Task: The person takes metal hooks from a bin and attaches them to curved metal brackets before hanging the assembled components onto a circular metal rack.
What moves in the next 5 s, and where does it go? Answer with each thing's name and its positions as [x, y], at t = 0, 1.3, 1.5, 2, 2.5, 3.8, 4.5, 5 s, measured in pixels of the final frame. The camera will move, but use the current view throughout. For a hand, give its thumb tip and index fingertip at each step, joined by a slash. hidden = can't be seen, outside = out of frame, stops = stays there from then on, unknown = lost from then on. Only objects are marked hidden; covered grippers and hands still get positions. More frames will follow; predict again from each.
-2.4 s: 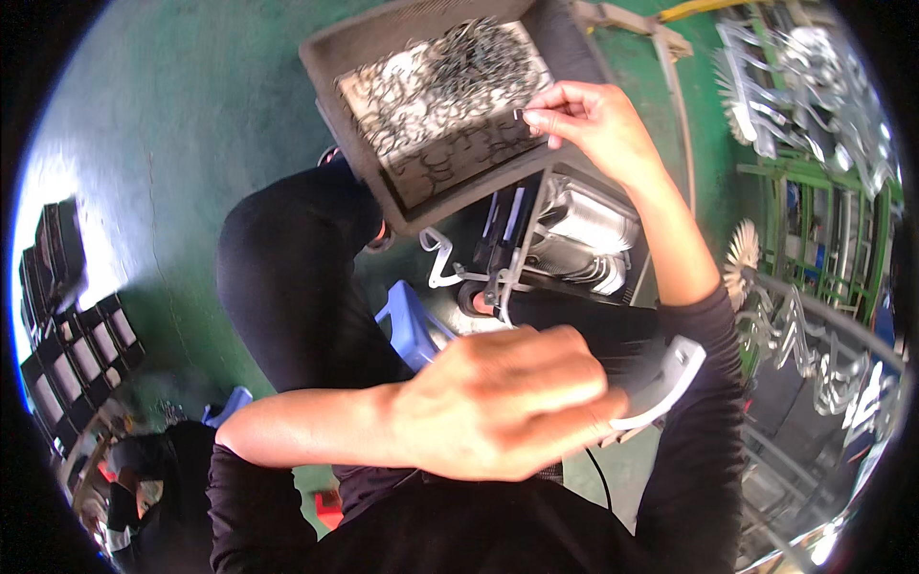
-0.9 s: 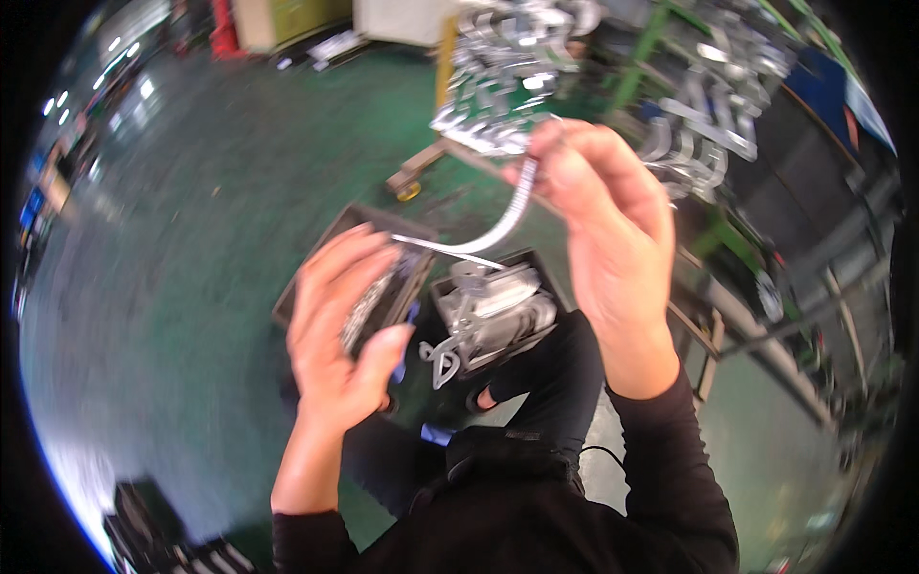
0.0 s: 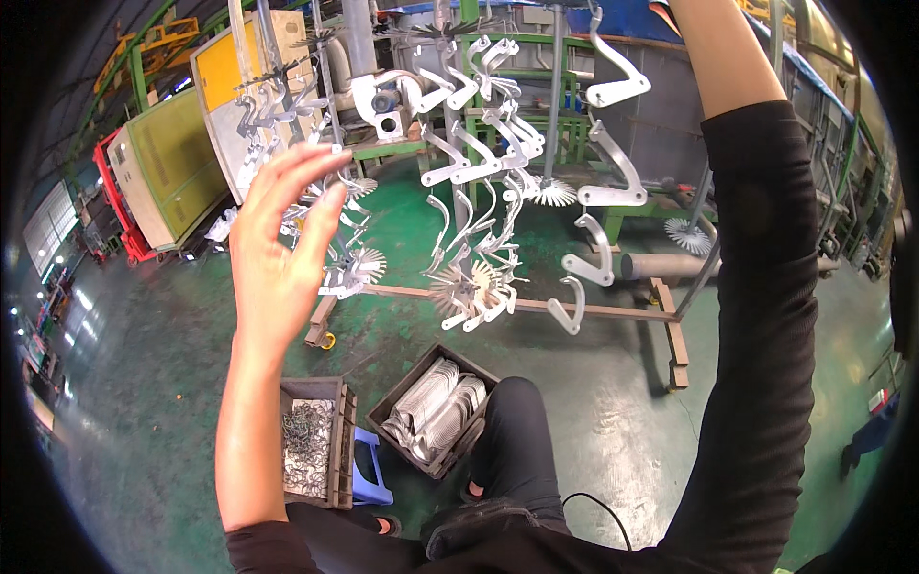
chain of curved metal brackets: [610, 179] [560, 131] [564, 134] [589, 115] [581, 72] [503, 61] [518, 54] [517, 55]
small metal hook: hidden [563, 56] [571, 55] [597, 38] [588, 17] [504, 48] [499, 53] [498, 56]
left hand: [333, 192]/[337, 158] [489, 4]/outside outside outside outside [269, 58]/[276, 68] [282, 62]/[288, 72] [285, 58]/[289, 71]
right hand: outside [563, 53]/[564, 57] [567, 51]/[568, 54] [595, 38]/[597, 43] [589, 19]/[590, 22] [505, 53]/[511, 51] [499, 57]/[505, 51] [497, 60]/[502, 54]

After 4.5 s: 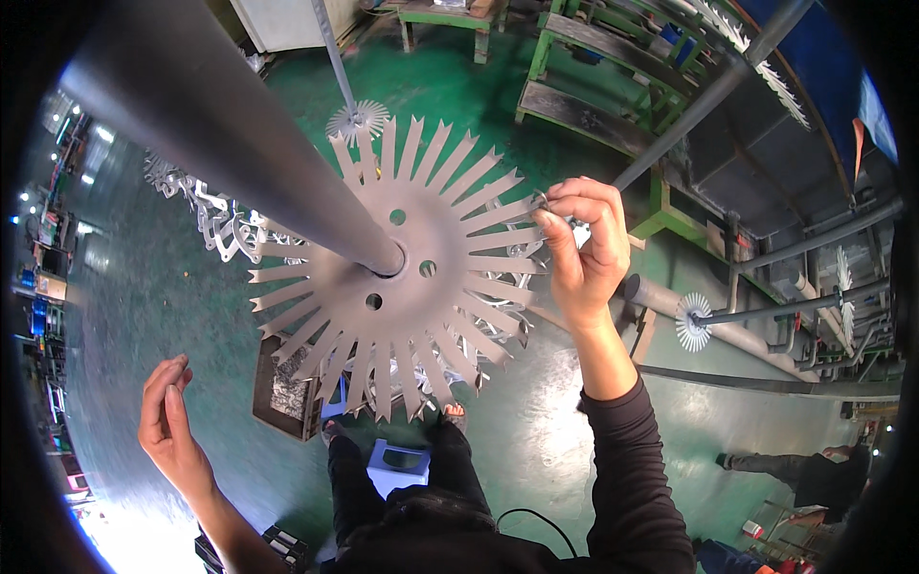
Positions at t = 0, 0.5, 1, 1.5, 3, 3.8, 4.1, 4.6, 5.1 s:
chain of curved metal brackets: [572, 234] [567, 238] [558, 249] hidden hidden hidden hidden hidden hidden
stack of curved metal brackets: hidden hidden hidden hidden [428, 365] [438, 354] [439, 355] [391, 379] [349, 433]
left hand: [169, 389]/[177, 365] [171, 398]/[178, 370] [172, 414]/[177, 389] [160, 439]/[163, 416] [430, 380]/[426, 372] [441, 366]/[436, 359] [440, 366]/[434, 360] [398, 390]/[400, 384] [359, 447]/[360, 442]
right hand: [533, 215]/[553, 208] [525, 225]/[541, 219] [522, 236]/[537, 229] [567, 266]/[592, 248] [427, 436]/[421, 431] [441, 452]/[436, 447] [444, 454]/[439, 450] [413, 433]/[420, 424] [346, 445]/[351, 439]

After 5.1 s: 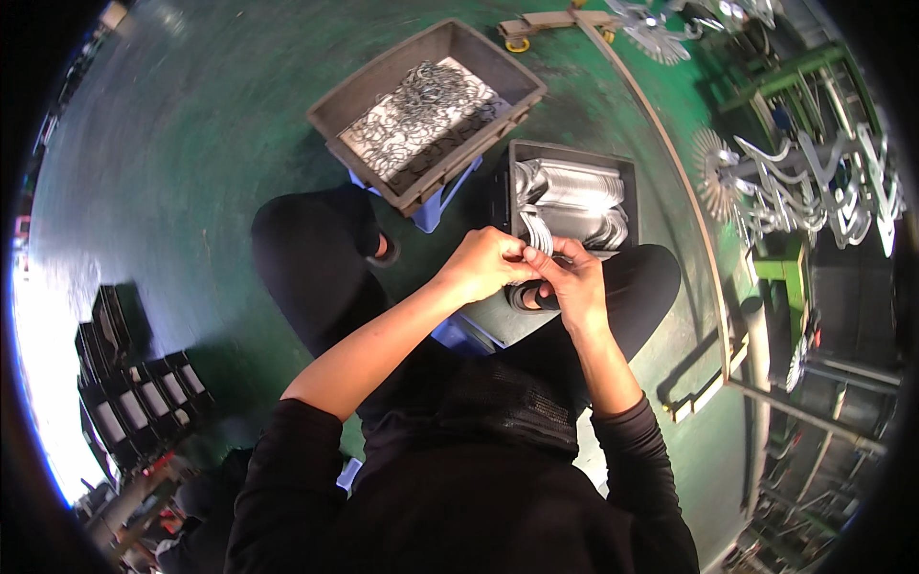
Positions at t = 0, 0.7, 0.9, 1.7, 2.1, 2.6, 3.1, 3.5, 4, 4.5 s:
stack of curved metal brackets: [536, 234] [334, 128] [206, 108] [252, 93] [246, 101] [246, 104] [248, 109] [292, 108] [423, 211] [447, 224]
small metal hook: hidden hidden hidden hidden hidden hidden [391, 102] [448, 109] [478, 158] [487, 182]
left hand: [534, 272]/[530, 265] [354, 151]/[360, 131] [208, 103]/[212, 95] [242, 93]/[237, 83] [228, 103]/[226, 90] [227, 108]/[230, 90] [232, 112]/[234, 99] [292, 113]/[296, 101] [430, 233]/[429, 216] [453, 255]/[450, 230]
right hand: [530, 251]/[532, 248] [445, 115]/[452, 106] [425, 106]/[424, 74] [465, 121]/[460, 114] [415, 109]/[412, 105] [417, 104]/[416, 97] [408, 110]/[405, 109] [447, 104]/[444, 102] [487, 148]/[480, 150] [491, 195]/[487, 194]

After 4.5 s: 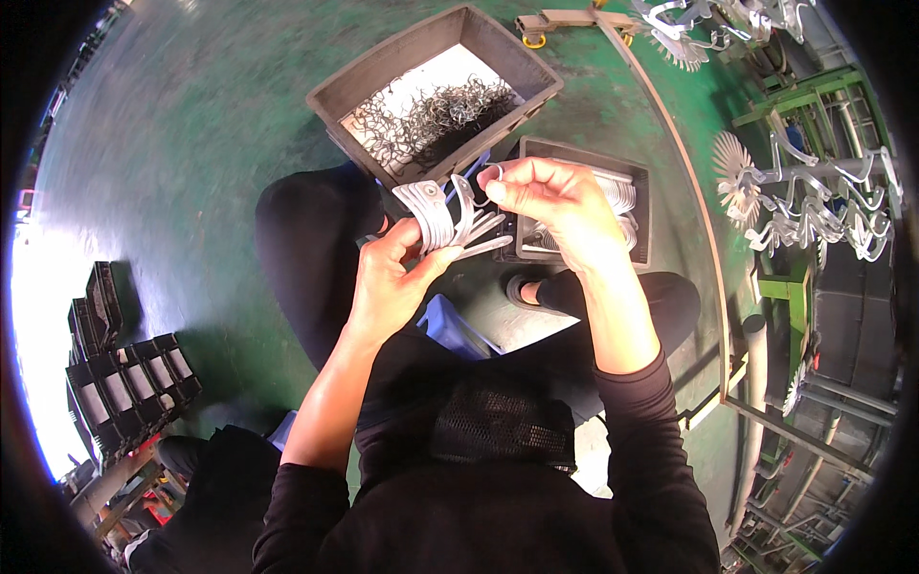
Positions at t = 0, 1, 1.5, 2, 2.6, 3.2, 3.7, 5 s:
stack of curved metal brackets: [445, 218] [427, 206] [416, 184] [342, 158] [228, 99] [214, 126] [213, 129] [307, 139]
curved metal bracket: hidden [514, 259] [504, 248] [422, 139] [344, 70] [331, 96] [340, 104] [412, 154]
small metal hook: [491, 174] [507, 228] [494, 220] [431, 167] [321, 80] [303, 111] [305, 120] hidden
small metal hook: hidden hidden hidden hidden hidden hidden [431, 90] [440, 60]
left hand: [450, 253]/[447, 225] [436, 227]/[431, 203] [440, 215]/[432, 193] [396, 179]/[386, 160] [245, 105]/[234, 93] [220, 142]/[211, 128] [221, 150]/[210, 133] [344, 164]/[334, 147]
right hand: [495, 188]/[490, 188] [511, 247]/[519, 245] [496, 235]/[509, 231] [440, 182]/[450, 177] [453, 128]/[447, 96] [488, 89]/[475, 85] [436, 92]/[438, 88] [456, 53]/[448, 65]

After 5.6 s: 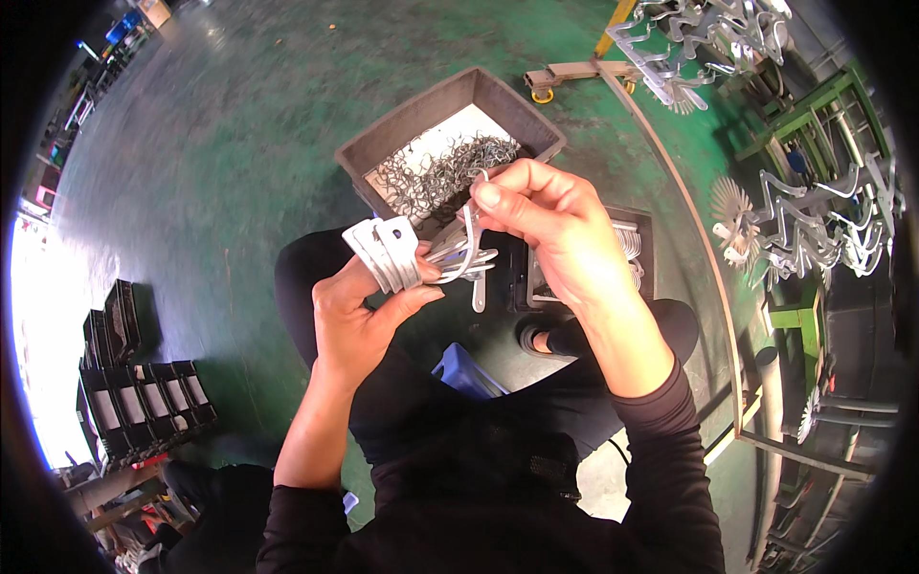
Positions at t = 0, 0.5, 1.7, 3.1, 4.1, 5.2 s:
stack of curved metal brackets: [405, 255] [388, 237] [447, 300] [475, 301] [472, 298] [456, 285]
curved metal bracket: [480, 290] [506, 315] [427, 256] hidden hidden hidden
small metal hook: [478, 187] [510, 253] hidden hidden hidden hidden
small metal hook: hidden hidden hidden hidden [436, 161] [498, 243]
left hand: [433, 292]/[423, 269] [392, 249]/[396, 223] [431, 311]/[424, 301] [447, 321]/[455, 298] [446, 319]/[453, 294] [446, 308]/[443, 298]
right hand: [489, 193]/[486, 204] [512, 270]/[517, 267] [508, 208]/[510, 200] [438, 181]/[439, 176] [440, 163]/[439, 160] [514, 237]/[525, 227]

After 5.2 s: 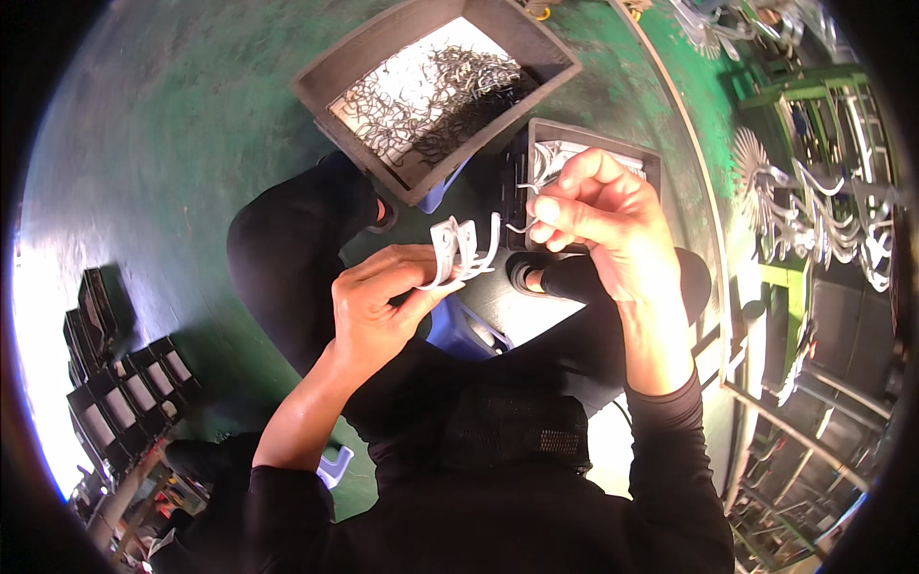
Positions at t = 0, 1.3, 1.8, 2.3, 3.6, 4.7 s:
stack of curved metal brackets: [459, 253] [482, 210] [504, 231] [510, 256] [495, 244] [470, 244]
small metal hook: [526, 208] [546, 276] [528, 260] hidden hidden hidden
small metal hook: hidden hidden hidden hidden [458, 62] [548, 186]
left hand: [449, 283]/[444, 271] [472, 271]/[469, 227] [496, 292]/[486, 273] [474, 276]/[482, 263] [452, 271]/[467, 249] [457, 281]/[448, 270]
right hand: [549, 203]/[561, 187] [559, 289]/[592, 296] [531, 269]/[561, 274] [481, 92]/[481, 92] [467, 66]/[461, 65] [571, 178]/[577, 154]

